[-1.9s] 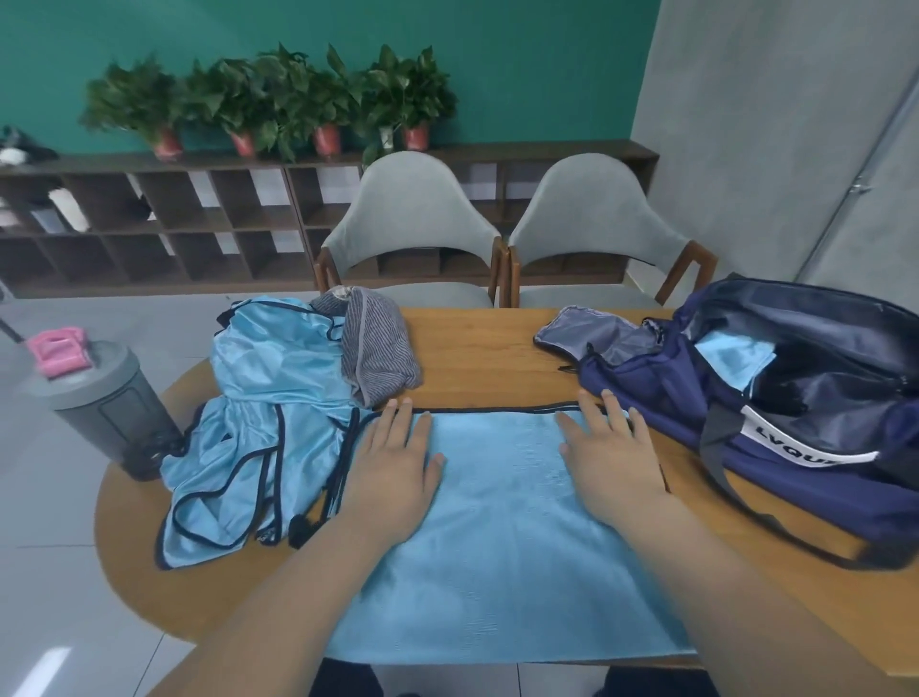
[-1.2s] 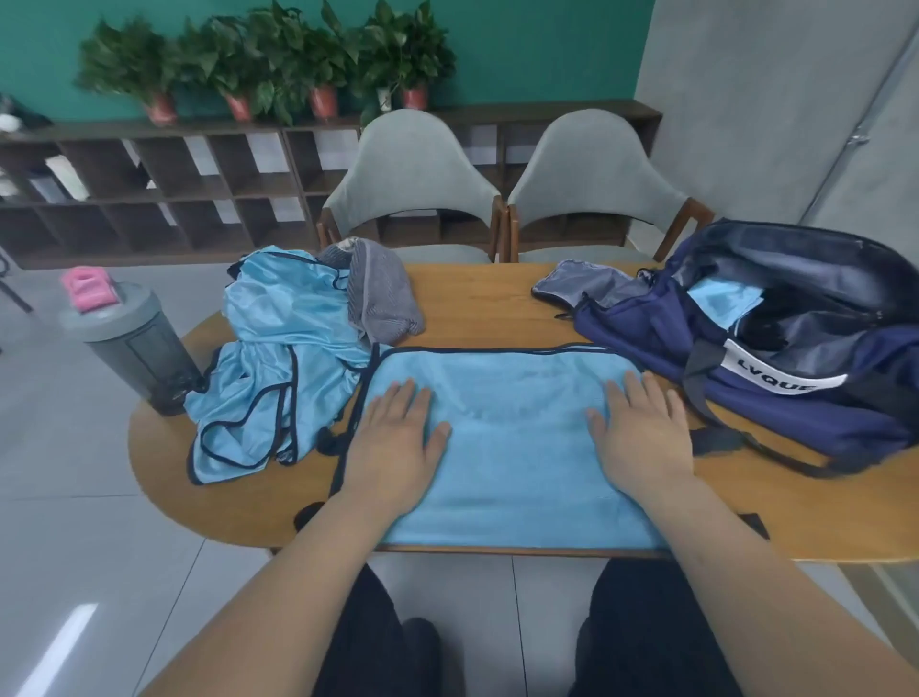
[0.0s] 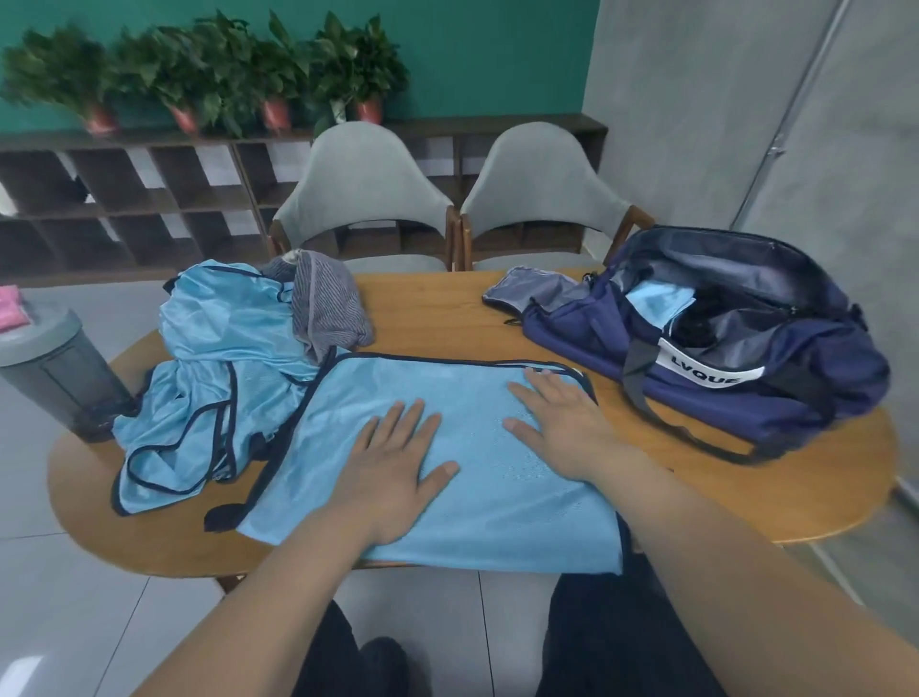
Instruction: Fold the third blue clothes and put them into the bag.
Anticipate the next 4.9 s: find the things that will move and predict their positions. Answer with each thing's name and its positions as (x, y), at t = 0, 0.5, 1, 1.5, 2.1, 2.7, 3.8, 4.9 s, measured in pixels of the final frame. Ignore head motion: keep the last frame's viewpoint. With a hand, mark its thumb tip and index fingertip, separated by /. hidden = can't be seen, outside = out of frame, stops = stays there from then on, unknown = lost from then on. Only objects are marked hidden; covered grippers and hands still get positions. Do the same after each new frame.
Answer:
light blue sports bib with black trim: (452, 460) (431, 453) (434, 456) (458, 451) (413, 467) (433, 448) (442, 442) (438, 448)
left hand: (450, 460)/(434, 407) (580, 558)/(578, 497) (580, 554)/(593, 535) (588, 472)/(582, 451) (305, 475)/(299, 471) (338, 402)/(331, 380) (334, 391)/(322, 390) (403, 421)/(388, 378)
right hand: (506, 417)/(515, 380) (561, 394)/(550, 368) (569, 384)/(562, 358) (597, 327)/(592, 299) (406, 348)/(405, 336) (515, 394)/(500, 372) (515, 368)/(519, 367) (353, 370)/(338, 344)

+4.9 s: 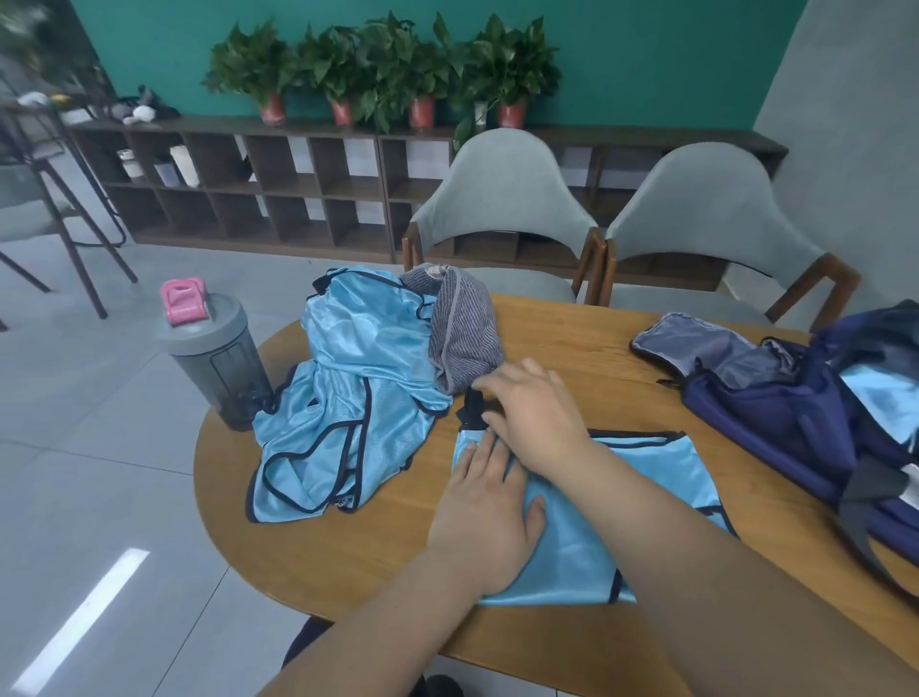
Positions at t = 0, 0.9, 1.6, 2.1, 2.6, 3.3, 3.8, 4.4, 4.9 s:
light blue sports bib with black trim: (574, 532) (577, 518) (573, 513) (583, 507) (586, 510) (587, 499) (539, 481) (561, 488) (566, 489)
left hand: (540, 491)/(526, 432) (541, 495)/(526, 439) (555, 501)/(528, 435) (567, 506)/(550, 445) (567, 561)/(545, 464) (559, 481)/(517, 415) (673, 562)/(659, 480) (705, 639)/(710, 559) (729, 685)/(707, 602)
right hand: (487, 412)/(475, 380) (545, 352)/(528, 339) (568, 498)/(566, 463) (604, 497)/(606, 448) (641, 506)/(638, 452) (671, 465)/(663, 430) (676, 467)/(681, 449) (668, 467)/(688, 458) (683, 481)/(694, 465)

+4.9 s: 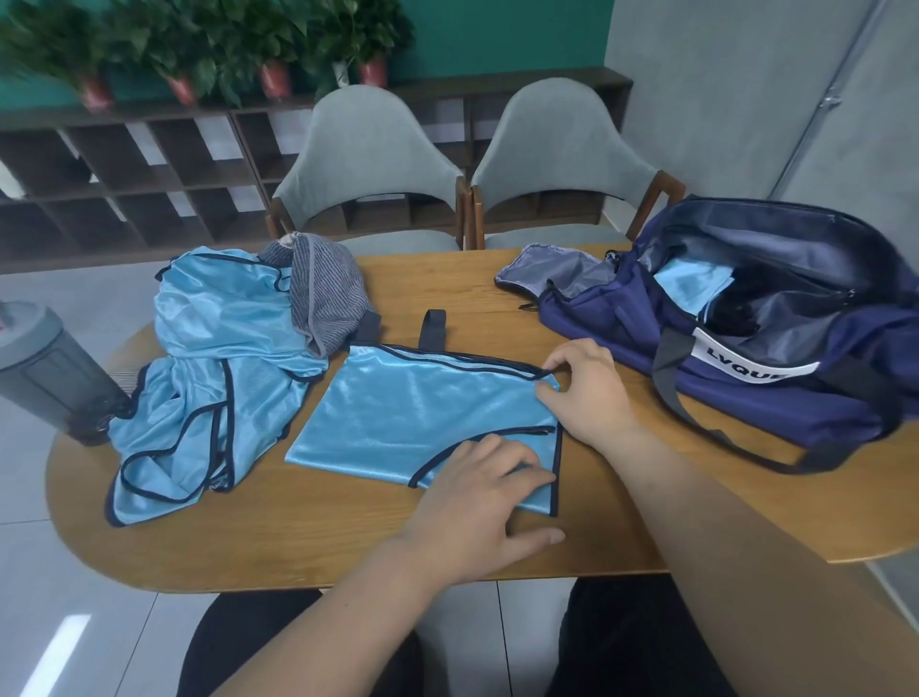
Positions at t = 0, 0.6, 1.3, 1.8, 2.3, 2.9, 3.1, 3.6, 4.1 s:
light blue sports bib with black trim: (434, 417) (437, 419) (433, 419) (435, 425) (403, 440) (418, 405) (433, 400) (443, 402) (440, 414)
left hand: (566, 533)/(552, 477) (561, 514)/(547, 504) (530, 446)/(550, 436) (389, 436)/(394, 428) (336, 477)/(340, 463) (361, 455)/(363, 440) (391, 451)/(395, 444) (395, 460)/(401, 448) (403, 365)/(402, 348)
right hand: (538, 386)/(545, 371) (533, 371)/(546, 350) (546, 338)/(554, 325) (426, 314)/(429, 302) (384, 350)/(392, 343) (435, 478)/(431, 438) (480, 459)/(478, 425) (509, 470)/(496, 444) (436, 398)/(430, 368)

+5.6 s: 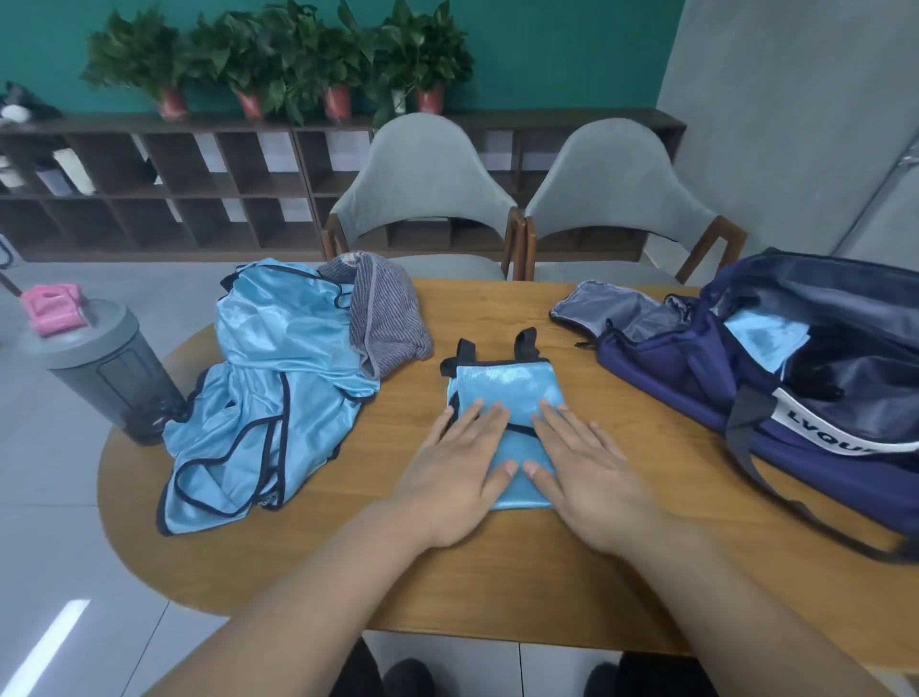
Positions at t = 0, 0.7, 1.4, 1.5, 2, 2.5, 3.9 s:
light blue sports bib with black trim: (514, 428) (511, 430) (513, 431) (514, 430) (517, 430) (514, 442) (516, 461)
left hand: (507, 458)/(502, 404) (476, 491)/(469, 483) (483, 505)/(482, 484) (482, 501)/(480, 482) (469, 484)/(476, 475) (449, 407)/(460, 397) (493, 466)/(495, 434)
right hand: (529, 459)/(536, 408) (558, 496)/(552, 483) (576, 498)/(569, 486) (578, 493)/(569, 485) (561, 518)/(565, 478) (566, 410)/(560, 394) (538, 424)/(541, 422)

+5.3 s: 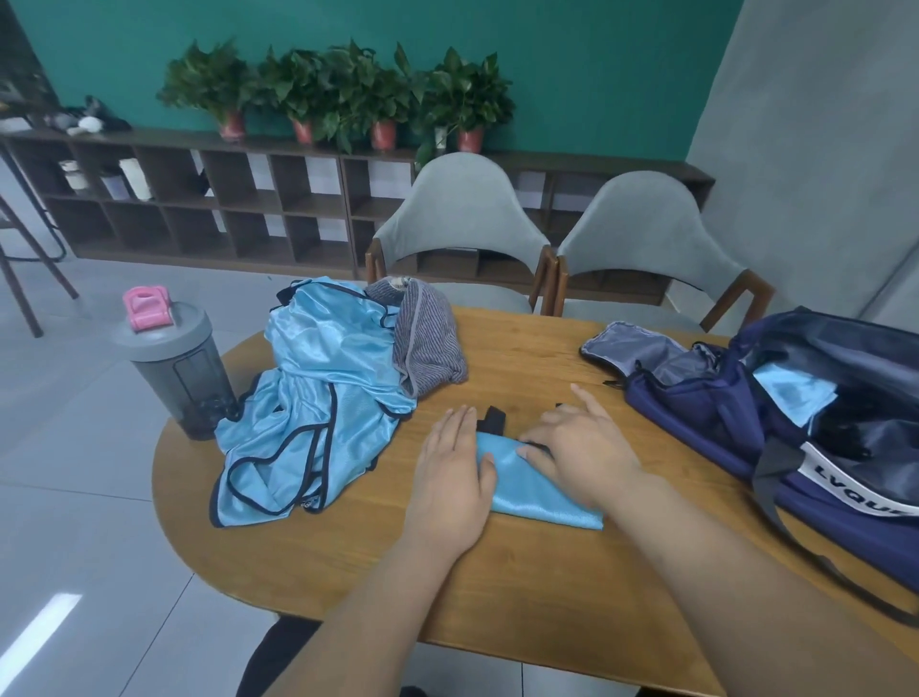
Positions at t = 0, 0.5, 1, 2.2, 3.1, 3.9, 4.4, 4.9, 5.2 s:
light blue sports bib with black trim: (520, 481) (523, 485) (543, 485) (782, 442) (813, 422) (778, 379) (773, 369) (772, 375) (782, 372)
navy duffel bag: (804, 431) (804, 431) (804, 431) (804, 431) (800, 503) (795, 482) (806, 472) (813, 464) (837, 455)
left hand: (485, 449)/(470, 405) (465, 447)/(474, 447) (546, 455)/(528, 464) (764, 393)/(744, 384) (752, 427)/(719, 425) (764, 335)/(793, 305) (762, 341)/(797, 306) (758, 373)/(792, 322) (752, 374)/(783, 328)
right hand: (520, 444)/(521, 440) (561, 454)/(564, 467) (575, 467)/(574, 482) (844, 429)/(849, 374) (864, 402)/(839, 389) (813, 367)/(800, 349) (769, 384)/(771, 366) (744, 396)/(761, 365) (766, 390)/(783, 364)

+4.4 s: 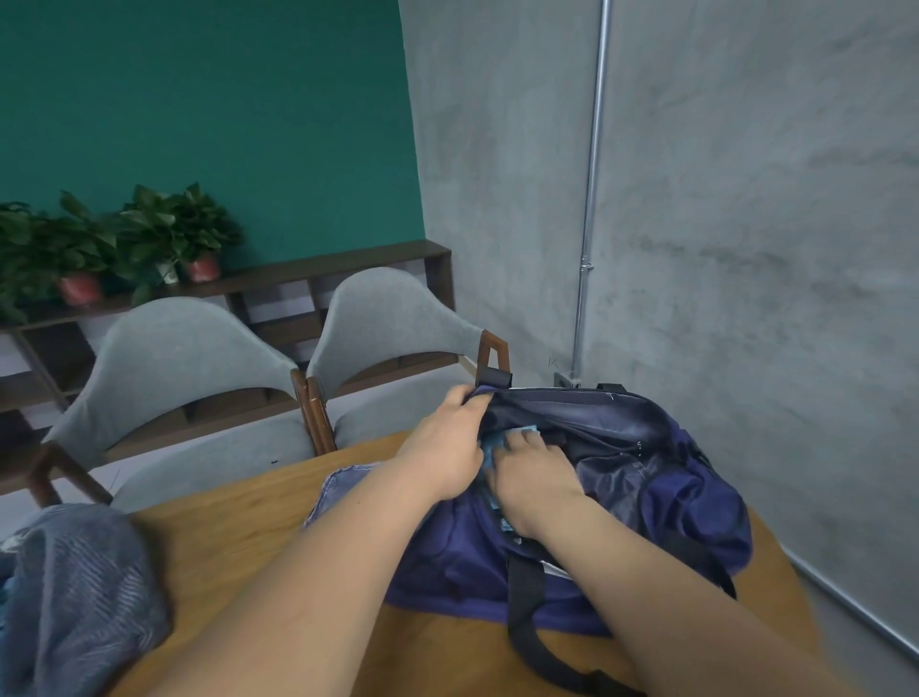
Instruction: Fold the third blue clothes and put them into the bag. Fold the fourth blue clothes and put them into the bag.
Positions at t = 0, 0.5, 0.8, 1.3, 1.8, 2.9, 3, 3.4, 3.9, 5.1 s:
light blue sports bib with black trim: (500, 453) (505, 455) (501, 460) (513, 477) stops
light blue sports bib with black trim: outside outside outside outside outside outside outside outside (138, 469) (234, 643)
navy duffel bag: (589, 503) (586, 499) (592, 492) (445, 518) stops
left hand: (471, 440)/(487, 393) (478, 477)/(486, 413) (462, 494)/(471, 432) (307, 601)/(327, 502) outside outside outside outside outside outside
right hand: (499, 474)/(499, 449) (488, 491)/(494, 447) (491, 491)/(501, 449) (362, 540)/(367, 474) outside/(110, 651) outside outside outside (107, 310)/(63, 314) (293, 600)/(262, 606)

